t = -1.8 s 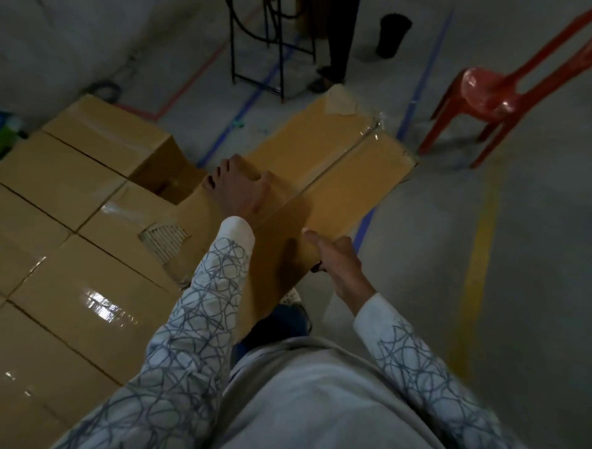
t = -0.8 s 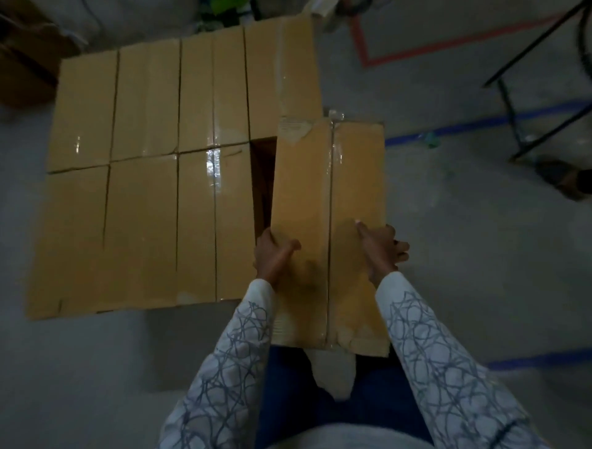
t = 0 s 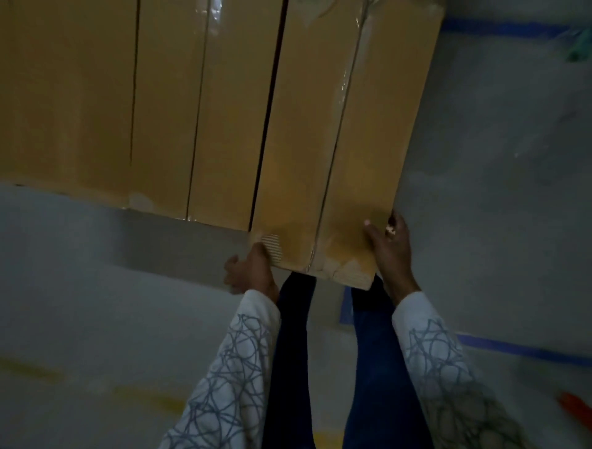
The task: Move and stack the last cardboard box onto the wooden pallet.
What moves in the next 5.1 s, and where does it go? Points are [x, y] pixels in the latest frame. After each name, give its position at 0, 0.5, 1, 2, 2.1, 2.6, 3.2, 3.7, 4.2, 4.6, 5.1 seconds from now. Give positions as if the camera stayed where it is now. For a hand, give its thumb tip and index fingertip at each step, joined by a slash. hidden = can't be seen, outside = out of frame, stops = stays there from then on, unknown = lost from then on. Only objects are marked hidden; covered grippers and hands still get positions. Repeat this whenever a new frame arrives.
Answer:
taped cardboard box with torn corners: [338, 141] [336, 122] [338, 108] [341, 106] [342, 100] [335, 109] stops
left hand: [265, 244]/[247, 255] [230, 244]/[259, 241] [242, 240]/[259, 243] [226, 218]/[252, 228] [223, 221]/[250, 230] [242, 303]/[241, 285] [96, 364]/[97, 333] outside outside outside outside
right hand: [364, 221]/[380, 206] [366, 226]/[369, 226] [366, 210]/[368, 211] [345, 219]/[384, 210] [346, 225]/[383, 213] [330, 286]/[355, 243] [160, 337]/[179, 286] outside/[27, 315] outside outside outside

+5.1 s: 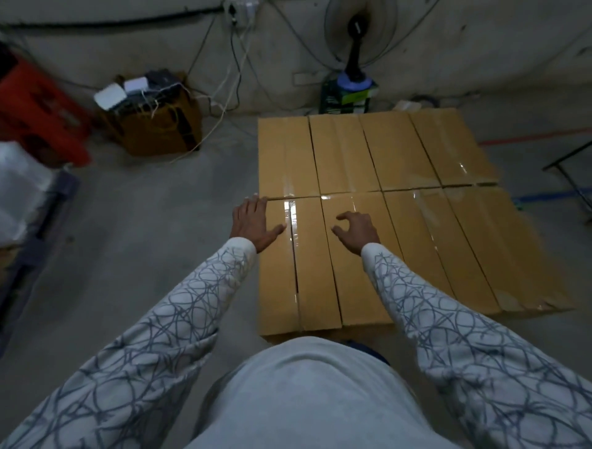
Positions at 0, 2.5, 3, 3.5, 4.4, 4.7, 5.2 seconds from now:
left hand: [284, 223]/[263, 196] [264, 215]/[263, 216] [262, 217]/[263, 218] [256, 240]/[261, 244] [317, 339]/[319, 317] [330, 344]/[346, 325] [344, 337]/[355, 320]
right hand: [334, 227]/[339, 219] [251, 230]/[255, 215] [249, 227]/[254, 212] [251, 233]/[255, 219] [354, 364]/[370, 361] [346, 372]/[352, 377] [327, 336]/[324, 327]

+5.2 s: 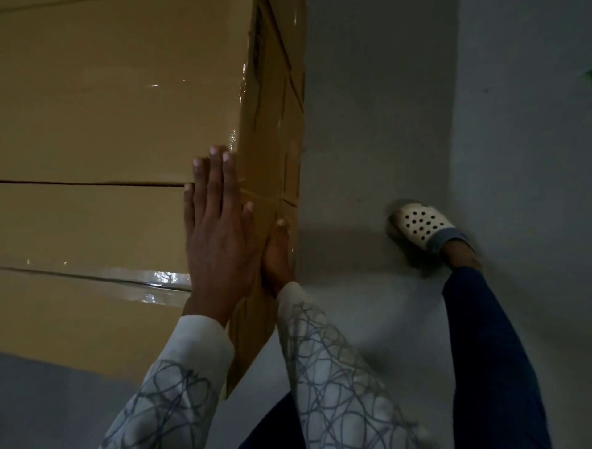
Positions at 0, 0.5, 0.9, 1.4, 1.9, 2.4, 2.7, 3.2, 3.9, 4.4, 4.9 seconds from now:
left hand: [254, 198]/[221, 158] [242, 207]/[213, 165] [238, 178]/[214, 139] [240, 121]/[214, 82] [241, 121]/[210, 75] outside outside outside outside outside outside
right hand: [279, 223]/[271, 221] [291, 226]/[282, 227] [288, 183]/[292, 185] [287, 139]/[280, 151] [269, 134]/[269, 145] [278, 22]/[285, 42] [279, 2]/[280, 42] outside outside outside outside

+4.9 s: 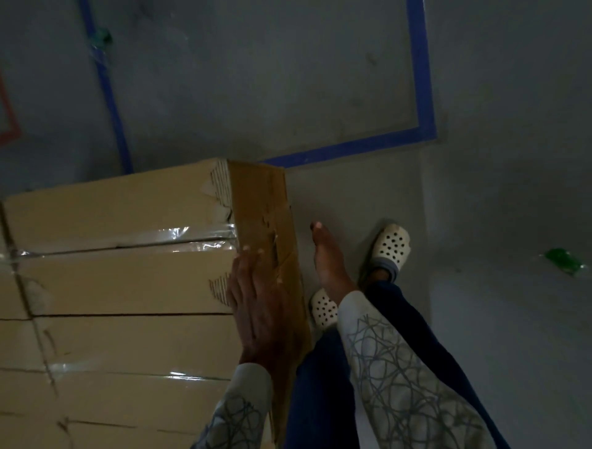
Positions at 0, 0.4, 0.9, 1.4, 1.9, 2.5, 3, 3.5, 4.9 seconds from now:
left hand: [276, 278]/[255, 252] [288, 193]/[273, 165] [270, 175]/[264, 167] [271, 174]/[266, 161] [265, 174]/[264, 168] [263, 321]/[247, 298] [258, 330]/[236, 311] [254, 334]/[235, 313] outside
right hand: [318, 223]/[314, 222] [283, 173]/[282, 164] [316, 209]/[311, 213] [321, 211]/[312, 210] [319, 221]/[313, 223] [316, 274]/[319, 270] [284, 310]/[279, 300] [293, 320]/[285, 303] outside

